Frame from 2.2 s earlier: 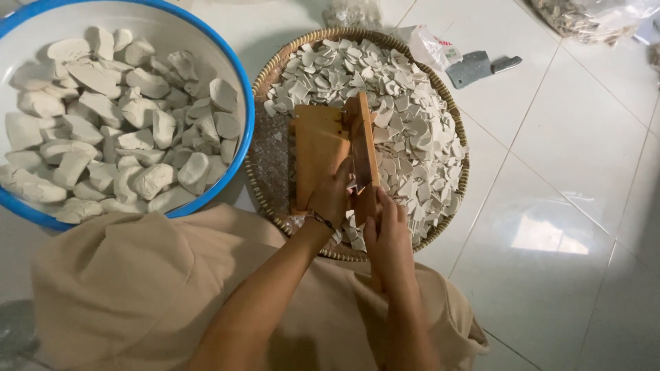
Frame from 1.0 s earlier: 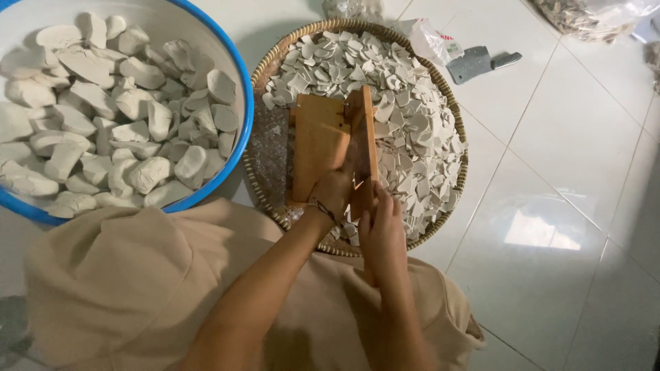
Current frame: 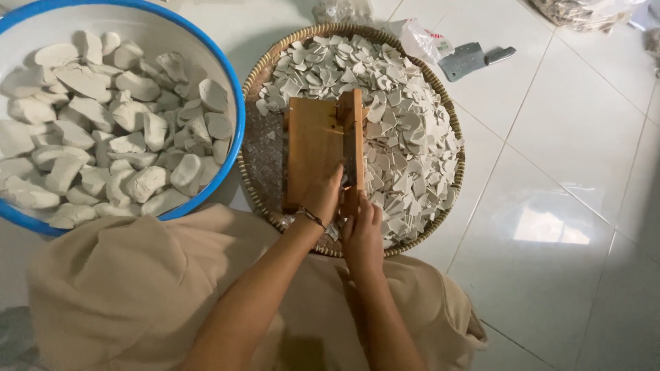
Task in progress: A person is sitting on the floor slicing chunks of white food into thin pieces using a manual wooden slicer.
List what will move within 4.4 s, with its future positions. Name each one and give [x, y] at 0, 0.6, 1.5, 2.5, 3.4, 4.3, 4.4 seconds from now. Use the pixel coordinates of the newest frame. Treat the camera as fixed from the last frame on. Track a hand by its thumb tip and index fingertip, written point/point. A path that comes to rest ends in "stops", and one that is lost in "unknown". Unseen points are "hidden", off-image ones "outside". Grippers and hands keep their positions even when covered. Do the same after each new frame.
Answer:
left hand: [343, 184]/[342, 163] [338, 181]/[342, 174] [347, 182]/[347, 171] [346, 183]/[338, 183] [349, 184]/[349, 178] [343, 181]/[340, 168] [333, 176]/[334, 162]
right hand: [353, 219]/[362, 199] [350, 220]/[361, 196] [359, 216]/[369, 191] [354, 219]/[362, 199] [360, 216]/[371, 189] [355, 219]/[362, 200] [353, 218]/[361, 199]

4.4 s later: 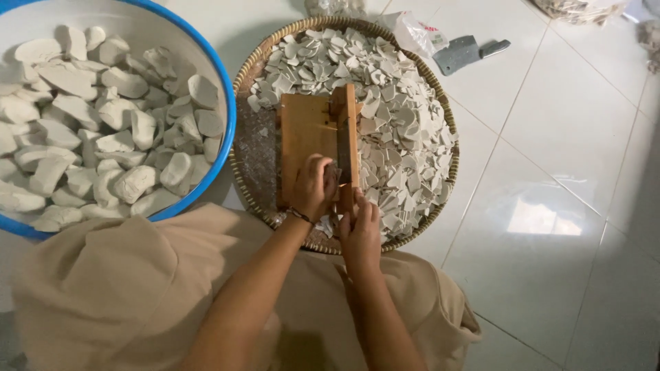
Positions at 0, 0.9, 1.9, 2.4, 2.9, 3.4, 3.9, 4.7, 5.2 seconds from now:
wooden slicer with lever blade: [346, 147] [349, 150] [350, 154] [349, 150] [348, 152] [350, 156] [355, 158] [355, 152] [360, 154]
oblong white food chunk: [142, 129] [142, 129] [142, 129] [136, 123] [119, 123] [115, 115] [299, 156] [329, 179] [334, 180]
left hand: [330, 172]/[330, 158] [325, 173]/[331, 151] [127, 160]/[132, 146] [161, 137]/[137, 129] [108, 130]/[104, 115] [108, 116]/[115, 112] [300, 157]/[292, 137] [337, 184]/[335, 169] [338, 179]/[337, 167]

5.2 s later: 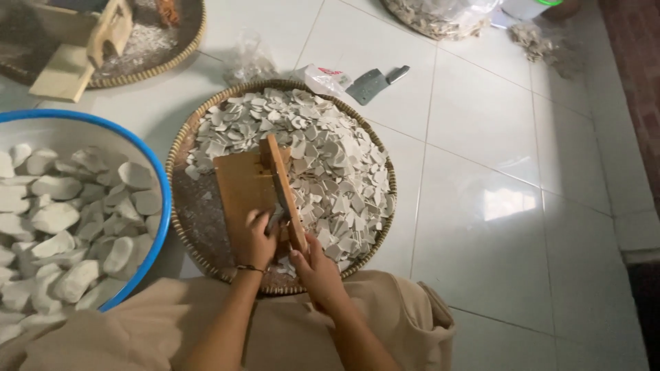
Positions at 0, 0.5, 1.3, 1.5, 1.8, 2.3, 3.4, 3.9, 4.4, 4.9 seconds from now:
left hand: [277, 220]/[274, 209] [263, 225]/[264, 227] [272, 217]/[275, 222] [271, 217]/[276, 207] [273, 216]/[276, 206] [274, 218]/[276, 208] [277, 222]/[278, 210] [273, 221]/[273, 207] [270, 217]/[271, 211] [270, 220]/[277, 210]
right hand: [293, 252]/[300, 237] [299, 255]/[303, 233] [304, 254]/[299, 236] [302, 254]/[297, 245] [300, 262]/[300, 253] [299, 265]/[304, 253] [298, 257]/[302, 258] [299, 263]/[301, 259] [295, 265]/[300, 258] [296, 254]/[298, 252]

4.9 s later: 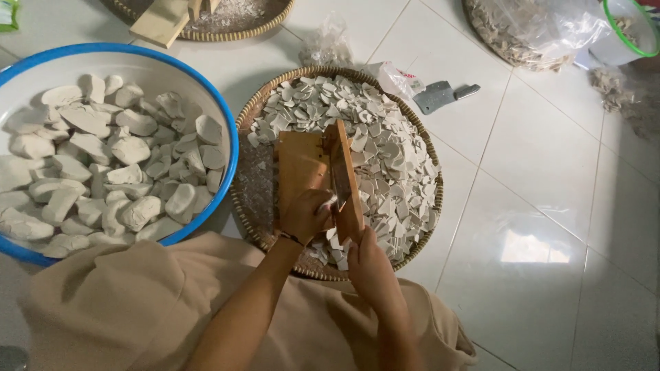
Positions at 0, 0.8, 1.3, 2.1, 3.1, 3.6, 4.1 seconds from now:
left hand: [326, 204]/[334, 196] [329, 202]/[329, 197] [325, 203]/[334, 195] [328, 201]/[324, 207] [330, 203]/[333, 197] stops
right hand: [354, 244]/[354, 242] [341, 253]/[345, 254] [354, 244]/[352, 248] [339, 251]/[344, 254] [351, 247]/[351, 248] [341, 254]/[347, 250] [338, 260]/[348, 248]

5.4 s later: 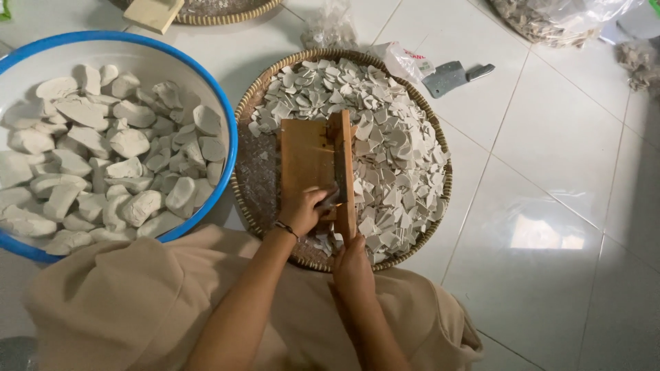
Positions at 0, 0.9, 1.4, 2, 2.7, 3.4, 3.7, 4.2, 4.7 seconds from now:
left hand: [319, 209]/[331, 198] [331, 202]/[337, 193] [331, 210]/[327, 203] [334, 203]/[333, 189] [334, 211]/[341, 194] [320, 208]/[331, 197] [328, 188]/[336, 188] [327, 205]/[335, 189] [329, 201]/[335, 188]

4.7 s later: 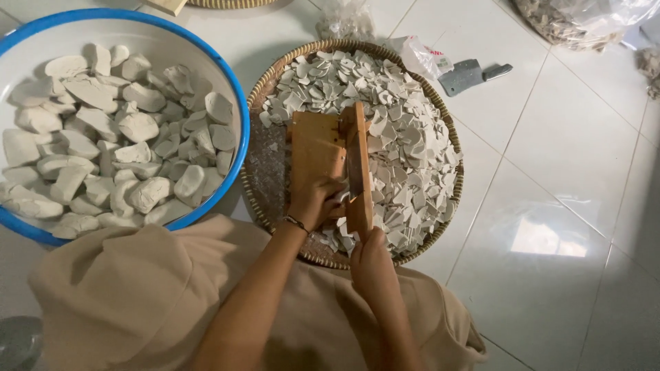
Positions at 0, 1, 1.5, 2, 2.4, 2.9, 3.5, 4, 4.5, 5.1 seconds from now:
left hand: [341, 198]/[347, 184] [339, 201]/[349, 189] [346, 198]/[351, 198] [327, 203]/[341, 198] [339, 199]/[347, 185] [346, 198]/[353, 191] [345, 183]/[353, 192] [342, 199]/[345, 194] [342, 200]/[347, 202] [333, 180]/[343, 190]

